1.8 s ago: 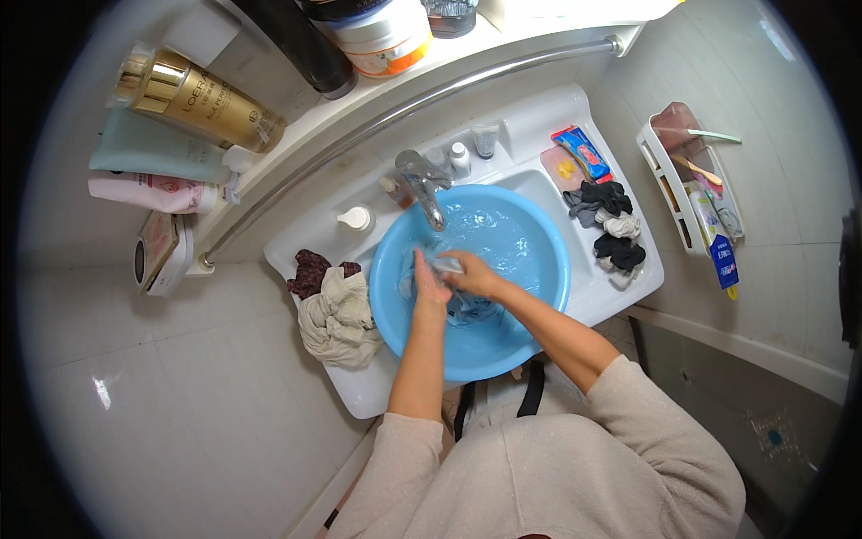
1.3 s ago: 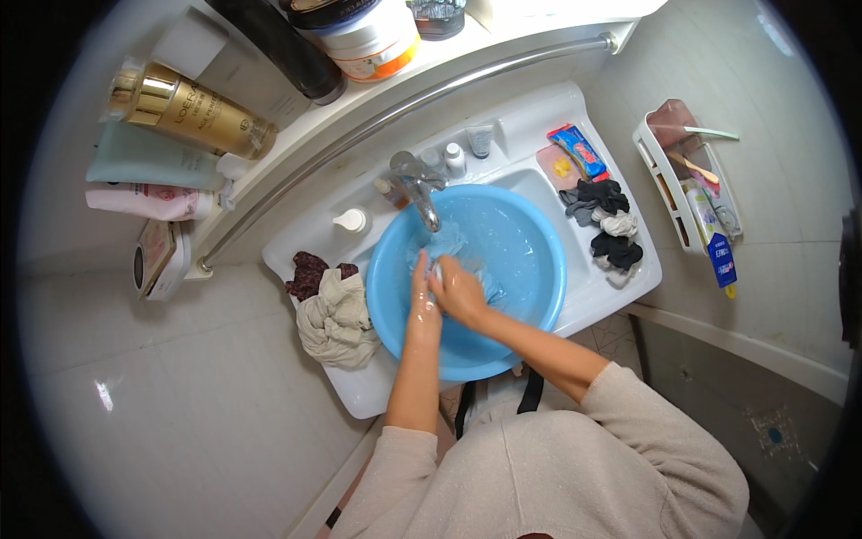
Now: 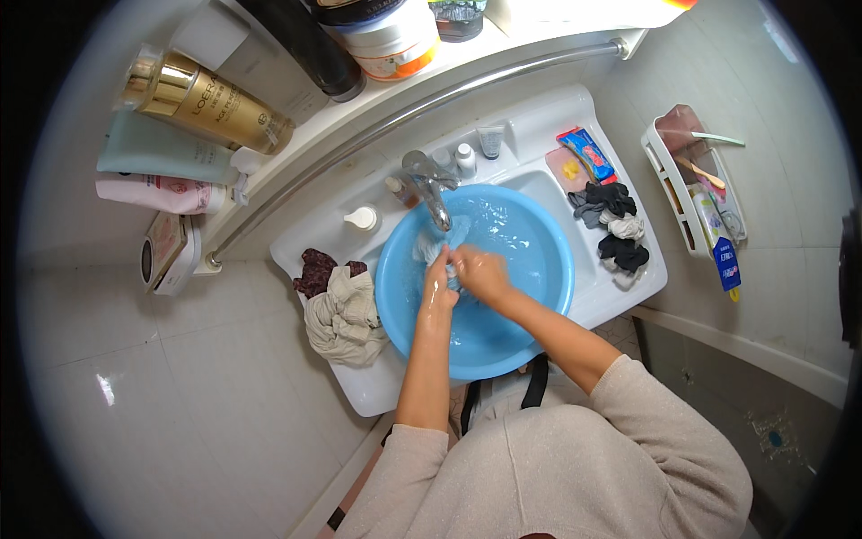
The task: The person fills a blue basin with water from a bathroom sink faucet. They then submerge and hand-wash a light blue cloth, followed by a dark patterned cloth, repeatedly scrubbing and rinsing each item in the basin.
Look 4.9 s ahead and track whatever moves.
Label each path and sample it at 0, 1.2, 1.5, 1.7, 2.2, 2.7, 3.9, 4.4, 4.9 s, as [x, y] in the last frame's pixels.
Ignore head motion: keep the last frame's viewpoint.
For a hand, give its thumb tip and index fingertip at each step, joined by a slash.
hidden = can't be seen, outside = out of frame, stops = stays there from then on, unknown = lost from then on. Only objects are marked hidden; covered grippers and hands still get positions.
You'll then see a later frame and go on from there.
light blue cloth: [444, 252] [454, 274] [448, 275] [464, 275] [444, 272] [452, 275] [441, 243] [417, 243] [436, 287]
left hand: [442, 245]/[453, 251] [419, 244]/[437, 243] [430, 246]/[449, 247] [414, 249]/[431, 250] [410, 246]/[430, 245] [431, 249]/[444, 248] [446, 244]/[433, 207] [380, 267]/[365, 241] [405, 270]/[438, 253]
right hand: [456, 259]/[463, 257] [437, 304]/[439, 294] [441, 263]/[452, 263] [461, 246]/[473, 237] [441, 295]/[433, 277] [456, 247]/[462, 248] [461, 279]/[461, 206] [455, 240]/[451, 223] [443, 303]/[436, 273]

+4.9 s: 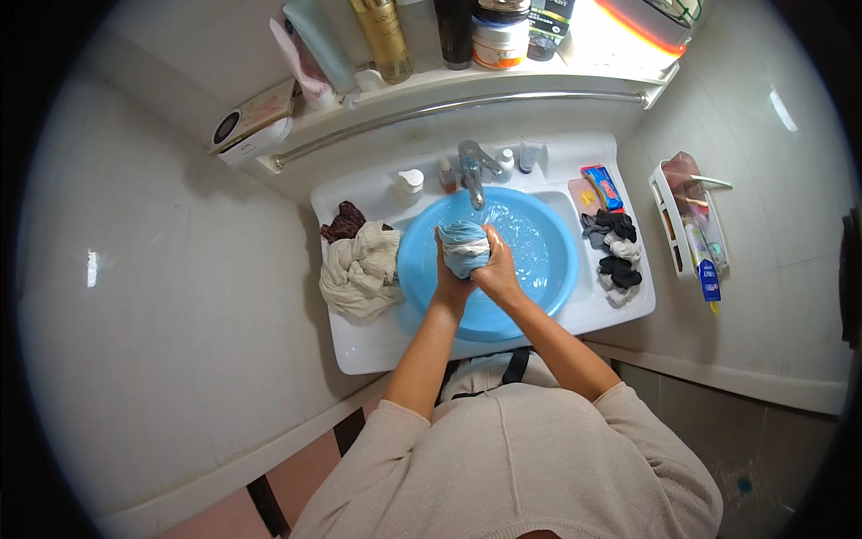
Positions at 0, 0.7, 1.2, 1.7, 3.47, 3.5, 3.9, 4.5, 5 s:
light blue cloth: [465, 248] [477, 248] [488, 258] [496, 223] [422, 280] [408, 283] [338, 330] [363, 320] [363, 320]
left hand: [440, 231]/[472, 225] [453, 238]/[476, 229] [466, 242]/[485, 236] [482, 226]/[473, 205] [431, 282]/[422, 273] [415, 285]/[407, 279] [341, 323]/[319, 317] [358, 229]/[347, 217] [343, 222]/[330, 213]
right hand: [470, 258]/[472, 229] [469, 251]/[484, 235] [478, 267]/[478, 247] [509, 213]/[508, 216] [429, 256]/[427, 265] [422, 260]/[419, 266] [371, 327]/[377, 312] [383, 297]/[381, 293] [413, 275]/[410, 278]

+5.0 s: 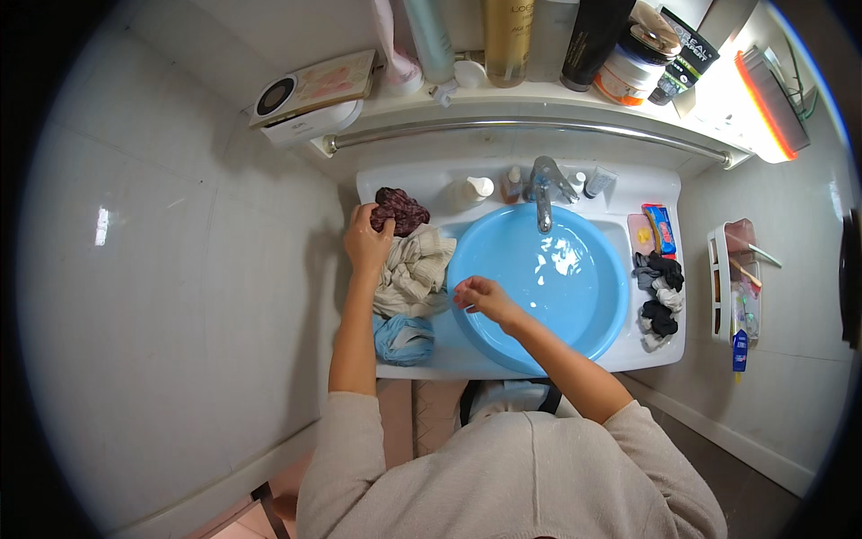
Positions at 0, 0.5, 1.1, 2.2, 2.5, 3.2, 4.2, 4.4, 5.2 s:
dark maroon patterned cloth: [399, 212] [408, 241] [551, 279] [544, 276] [576, 251] [556, 276] [535, 276] [528, 282] [528, 284]
left hand: [389, 220]/[375, 207] [375, 254]/[376, 211] [534, 287]/[549, 252] [478, 265]/[483, 252] [506, 262]/[502, 236] [545, 264]/[551, 216] [530, 296]/[528, 254] [528, 298]/[523, 257] [519, 294]/[492, 289]
right hand: [459, 290]/[455, 292] [495, 236]/[482, 240] [563, 274]/[556, 262] [595, 283]/[605, 268] [644, 239]/[649, 222] [554, 269]/[559, 243] [537, 297]/[546, 257] [533, 299]/[540, 262] [570, 260]/[576, 244]

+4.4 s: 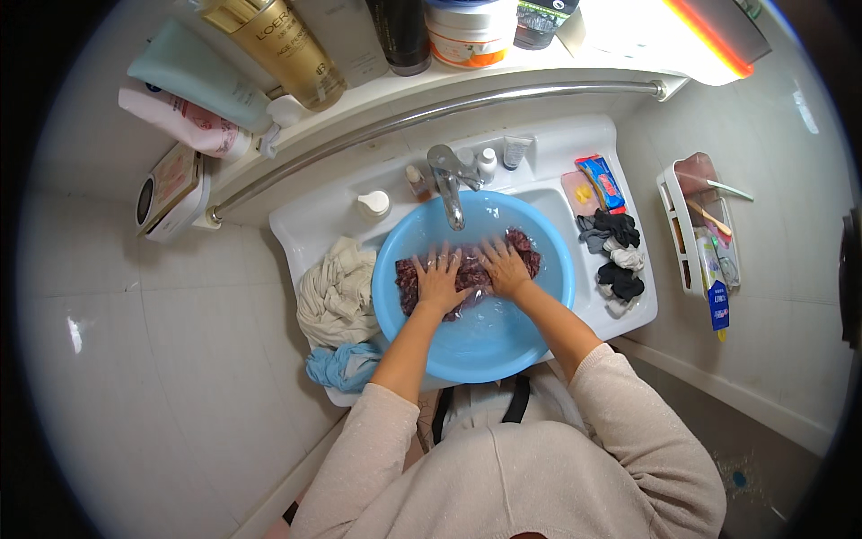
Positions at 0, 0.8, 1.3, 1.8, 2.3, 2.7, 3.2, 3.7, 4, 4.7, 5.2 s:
dark maroon patterned cloth: [470, 274] [466, 278] [464, 295] [459, 299] [462, 288] [460, 291] [455, 278] [445, 304] [454, 274] [442, 283] [455, 289]
left hand: [473, 290]/[457, 249] [459, 292]/[434, 290] [466, 276]/[467, 271] [443, 250]/[452, 273] [444, 261]/[445, 256] [448, 254]/[425, 240] [436, 239]/[453, 246] [441, 243]/[458, 248] [439, 247]/[423, 234] [444, 246]/[461, 244] [451, 270]/[436, 244]
right hand: [479, 289]/[477, 249] [504, 243]/[506, 225] [484, 273]/[468, 255] [493, 315]/[477, 299] [501, 270]/[502, 259] [475, 256]/[482, 241] [426, 281]/[433, 276] [436, 256]/[443, 258] [472, 239]/[479, 232] [431, 268]/[441, 268] [476, 261]/[483, 239]

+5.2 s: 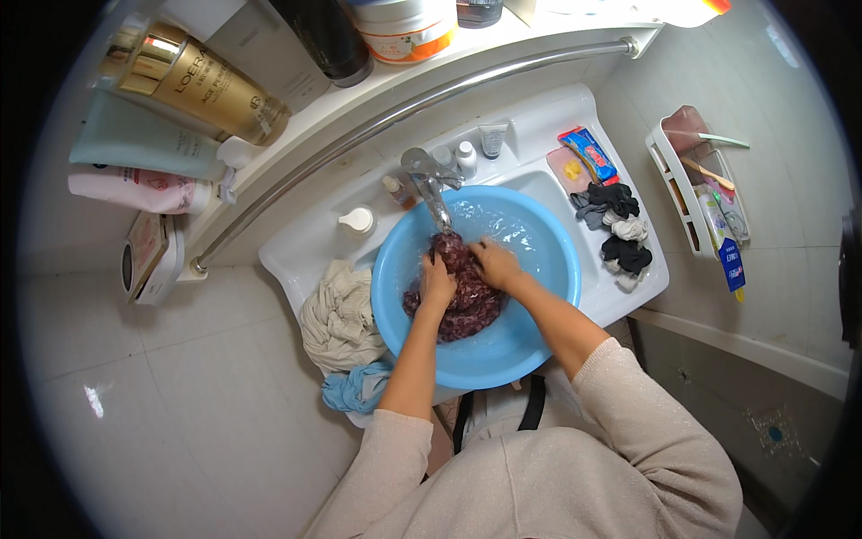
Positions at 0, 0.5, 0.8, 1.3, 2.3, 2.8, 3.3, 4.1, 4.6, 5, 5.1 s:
dark maroon patterned cloth: [459, 291] [441, 268] [459, 289] [462, 293] [455, 273] [459, 274] [454, 271] [469, 279] [493, 248] [470, 269] [475, 271]
left hand: [452, 272]/[432, 248] [417, 251]/[438, 257] [446, 253]/[457, 249] [448, 251]/[447, 250] [398, 272]/[392, 253] [448, 267]/[428, 242] [421, 244]/[448, 246] [458, 293]/[447, 255] [471, 282]/[447, 256] [476, 291]/[464, 250] [477, 294]/[466, 254]
right hand: [475, 259]/[479, 235] [418, 295]/[427, 290] [461, 241]/[466, 247] [478, 252]/[479, 235] [529, 247]/[523, 226] [469, 263]/[472, 233] [423, 299]/[429, 286] [480, 274]/[475, 255] [526, 219]/[527, 200] [495, 275]/[482, 235] [496, 284]/[481, 241]

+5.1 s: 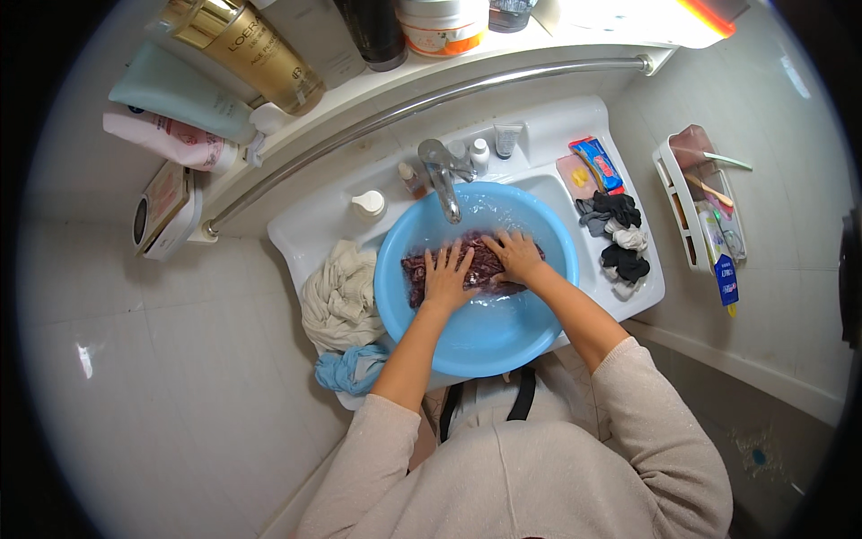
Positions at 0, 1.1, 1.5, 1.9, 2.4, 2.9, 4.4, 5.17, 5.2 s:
dark maroon patterned cloth: [475, 267] [444, 262] [434, 265] [449, 262] [439, 262] [451, 263] [452, 263] [448, 257] [450, 256]
left hand: [475, 289]/[468, 249] [440, 241]/[456, 249] [434, 243]/[450, 247] [448, 254]/[455, 257] [421, 236]/[449, 238] [428, 241]/[447, 239] [436, 245]/[453, 245] [430, 235]/[454, 241] [435, 233]/[458, 238]
right hand: [495, 281]/[483, 238] [443, 291]/[456, 288] [437, 286]/[448, 284] [476, 252]/[484, 232] [434, 288]/[445, 273] [461, 231]/[472, 231] [466, 238]/[475, 237] [432, 288]/[438, 284] [434, 284]/[440, 280]

